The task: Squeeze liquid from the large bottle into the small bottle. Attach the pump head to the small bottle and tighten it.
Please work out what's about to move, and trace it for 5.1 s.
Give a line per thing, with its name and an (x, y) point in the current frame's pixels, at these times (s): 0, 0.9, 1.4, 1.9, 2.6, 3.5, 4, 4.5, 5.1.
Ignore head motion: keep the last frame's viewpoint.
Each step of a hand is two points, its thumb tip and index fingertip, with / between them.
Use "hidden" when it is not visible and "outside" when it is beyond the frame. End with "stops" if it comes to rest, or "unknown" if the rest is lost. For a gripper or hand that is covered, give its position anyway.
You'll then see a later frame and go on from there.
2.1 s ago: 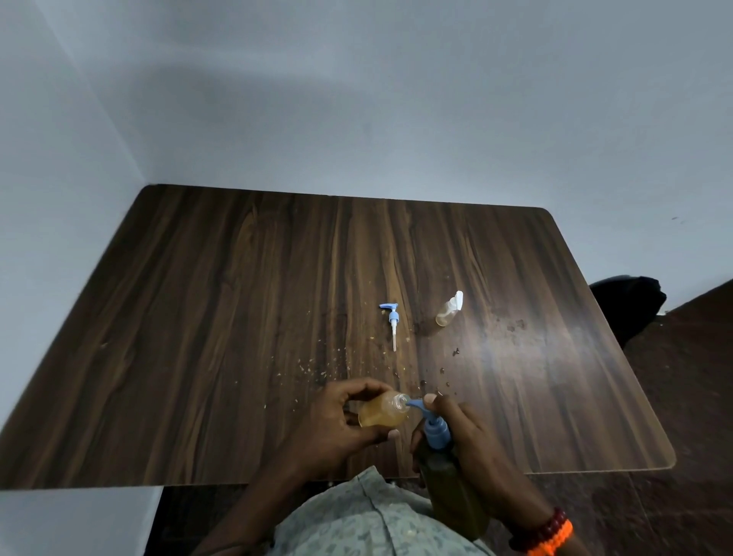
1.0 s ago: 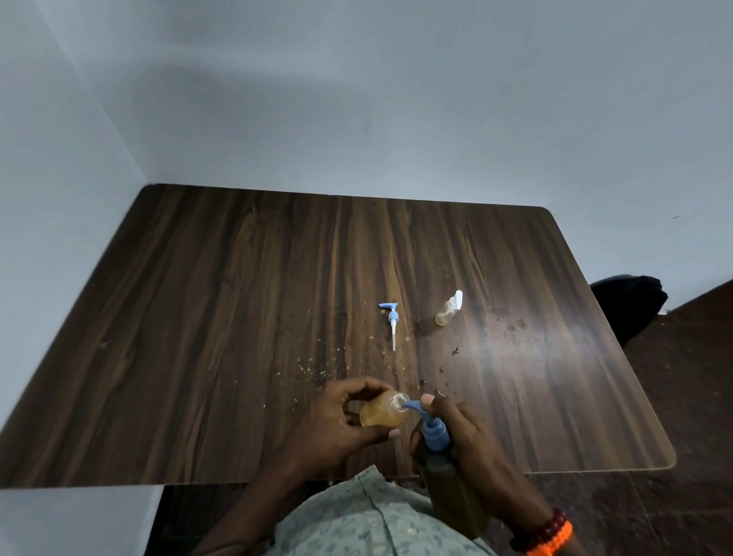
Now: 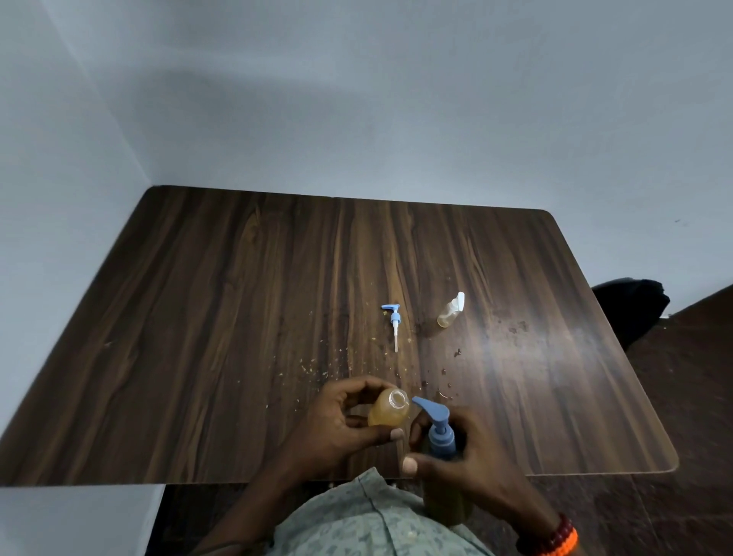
large green bottle with blue pump: (444, 472) (340, 327) (330, 329) stops
small bottle of amber liquid: (388, 409) (326, 387) (318, 368) (351, 363) (424, 365) (464, 366) (464, 368) (467, 371) (472, 376)
small blue pump head: (395, 319) (395, 319) (395, 319) (394, 313) (480, 280) (496, 336) (496, 339) (501, 336) (516, 353)
left hand: (400, 427)/(395, 389) (338, 412)/(330, 378) (333, 394)/(325, 361) (362, 391)/(356, 357) (440, 388)/(427, 354) (471, 387)/(461, 350) (470, 385)/(459, 347) (472, 390)/(462, 353) (478, 394)/(468, 356)
right hand: (403, 468)/(403, 430) (315, 316)/(332, 317) (307, 344)/(332, 298) (389, 309)/(403, 306) (481, 289)/(477, 275) (482, 351)/(479, 333) (474, 359)/(474, 327) (477, 359)/(479, 339) (496, 360)/(483, 340)

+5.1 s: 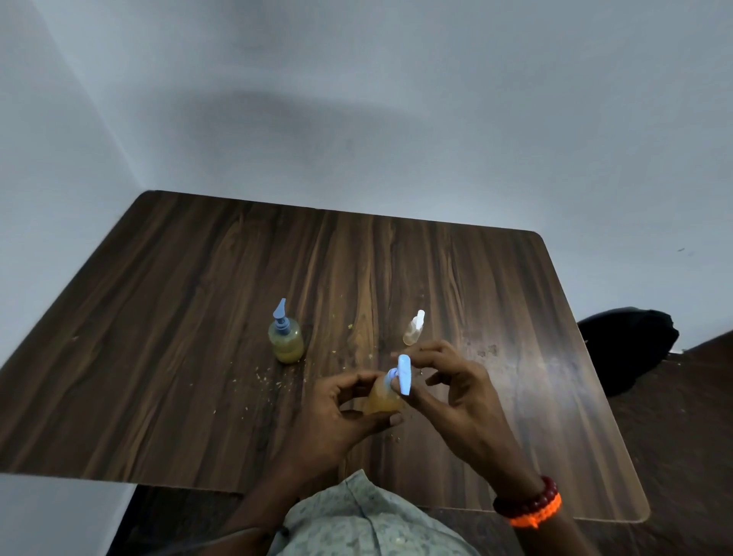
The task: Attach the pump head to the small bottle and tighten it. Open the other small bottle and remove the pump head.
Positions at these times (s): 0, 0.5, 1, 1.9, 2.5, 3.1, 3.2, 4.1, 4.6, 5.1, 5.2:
small bottle of amber liquid: (383, 397) (382, 396) (371, 388) (353, 331) stops
small blue pump head: (401, 375) (395, 373) (384, 357) (355, 316) stops
small clear bottle: (412, 334) (412, 334) (412, 334) (412, 334) (414, 334) (393, 425) (399, 423) (398, 392) (400, 404) stops
white pump head: (418, 320) (418, 320) (418, 320) (418, 320) (419, 319) (401, 356) (405, 355) (407, 343) (420, 355) (425, 353) (426, 353)
left hand: (396, 417)/(392, 376) (395, 419)/(390, 373) (391, 401)/(379, 364) (361, 338)/(354, 319) (353, 403)/(354, 392) (394, 363)/(415, 370) (399, 367)/(419, 373) (404, 420)/(400, 358) (407, 438)/(407, 380) (412, 429)/(410, 378) (411, 428)/(406, 378)
right hand: (401, 381)/(397, 359) (395, 381)/(387, 365) (381, 372)/(382, 347) (423, 396)/(434, 382) (403, 333)/(410, 328) (388, 399)/(373, 400) (392, 399)/(379, 399) (407, 370)/(416, 355) (410, 368)/(409, 342) (410, 372)/(433, 328) (411, 371)/(433, 331)

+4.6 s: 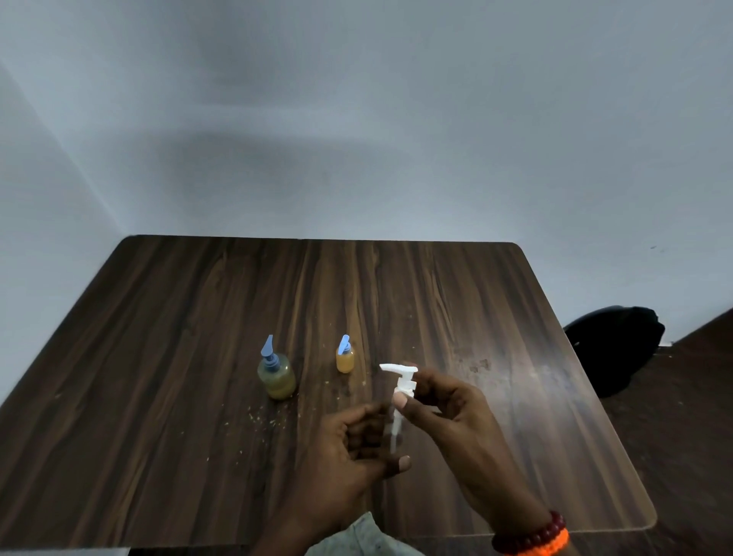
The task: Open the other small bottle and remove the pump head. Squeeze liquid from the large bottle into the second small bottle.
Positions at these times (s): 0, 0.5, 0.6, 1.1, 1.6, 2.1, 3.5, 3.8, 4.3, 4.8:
large green bottle with blue pump: (276, 375) (276, 375) (276, 375) (276, 375) (276, 375) (276, 375) (276, 375) (276, 375) (276, 375) (291, 389)
small clear bottle: (393, 436) (394, 433) (395, 433) (391, 431) (393, 433) (391, 432) (331, 428) (291, 418) (231, 423) (205, 409)
white pump head: (404, 387) (409, 385) (410, 384) (400, 384) (402, 386) (407, 389) (422, 363) (421, 370) stops
left hand: (403, 471)/(398, 410) (407, 461)/(400, 408) (405, 460)/(397, 408) (406, 464)/(395, 415) (407, 463)/(395, 413) (405, 463)/(395, 415) (344, 457)/(328, 415) (309, 442)/(295, 400) (241, 456)/(229, 414) (224, 433)/(212, 393)
right hand: (398, 400)/(395, 372) (398, 404)/(418, 356) (400, 402)/(418, 359) (404, 400)/(419, 350) (397, 405)/(411, 352) (393, 406)/(416, 350) (420, 370)/(427, 352) (408, 373)/(428, 352) (256, 393)/(295, 348) (267, 405)/(294, 351)

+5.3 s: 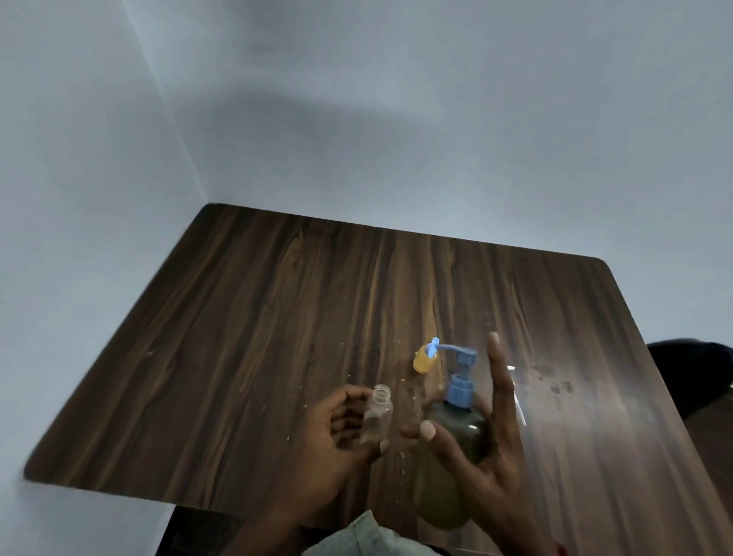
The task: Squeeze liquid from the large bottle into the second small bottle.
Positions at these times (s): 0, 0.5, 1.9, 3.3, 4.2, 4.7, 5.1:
large green bottle with blue pump: (450, 453) (442, 487) (443, 498) (442, 509) (437, 507) (430, 499) (418, 473)
small clear bottle: (377, 417) (378, 429) (386, 434) (389, 440) (384, 440) (380, 429) (373, 415)
left hand: (386, 449)/(378, 403) (390, 442)/(390, 409) (394, 448)/(398, 417) (397, 458)/(401, 422) (392, 458)/(397, 422) (388, 447)/(389, 412) (384, 433)/(382, 398)
right hand: (422, 434)/(479, 350) (399, 484)/(434, 406) (407, 452)/(432, 394) (397, 496)/(404, 429) (394, 492)/(422, 422) (385, 478)/(414, 402) (376, 451)/(403, 384)

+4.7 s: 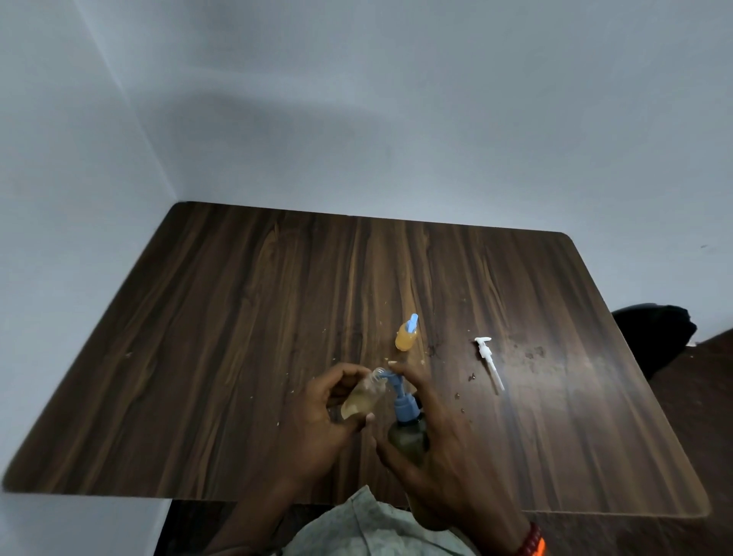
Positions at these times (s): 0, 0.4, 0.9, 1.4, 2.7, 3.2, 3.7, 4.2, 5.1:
large green bottle with blue pump: (415, 449) (402, 429) (392, 410) (391, 411) (393, 420) stops
small clear bottle: (364, 395) (357, 383) (347, 368) (346, 367) (345, 376) (346, 375) stops
left hand: (373, 411)/(372, 379) (368, 399)/(365, 367) (356, 379)/(354, 353) (357, 382)/(353, 354) (356, 390)/(352, 360) (357, 392)/(353, 360) (358, 390)/(356, 360) stops
right hand: (371, 434)/(394, 364) (361, 413)/(382, 349) (352, 397)/(367, 337) (348, 400)/(365, 338) (350, 403)/(372, 344) (354, 403)/(376, 343) (356, 404)/(374, 348) stops

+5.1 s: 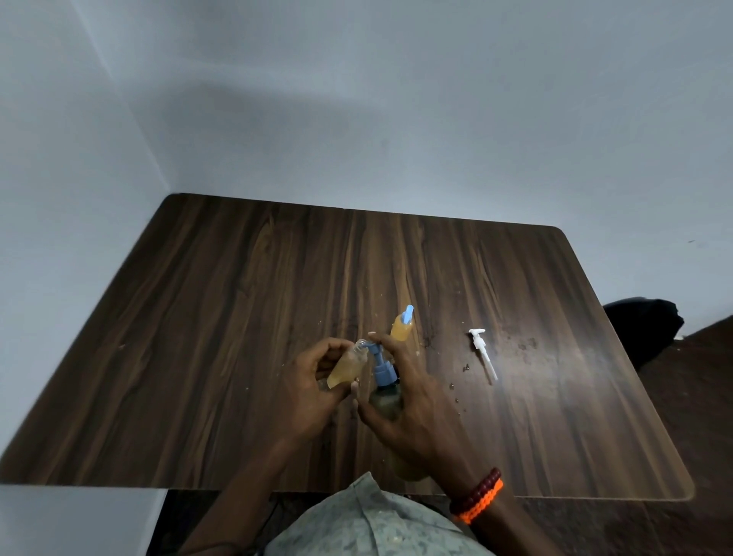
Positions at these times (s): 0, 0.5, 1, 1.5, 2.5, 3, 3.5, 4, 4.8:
left hand: (358, 378)/(356, 350) (359, 381)/(358, 351) (361, 385)/(362, 356) stops
right hand: (355, 393)/(373, 337) (357, 391)/(376, 340) (360, 394)/(379, 348) (363, 393)/(383, 348) (366, 394)/(390, 344) (366, 393)/(389, 341) (367, 398)/(391, 340) stops

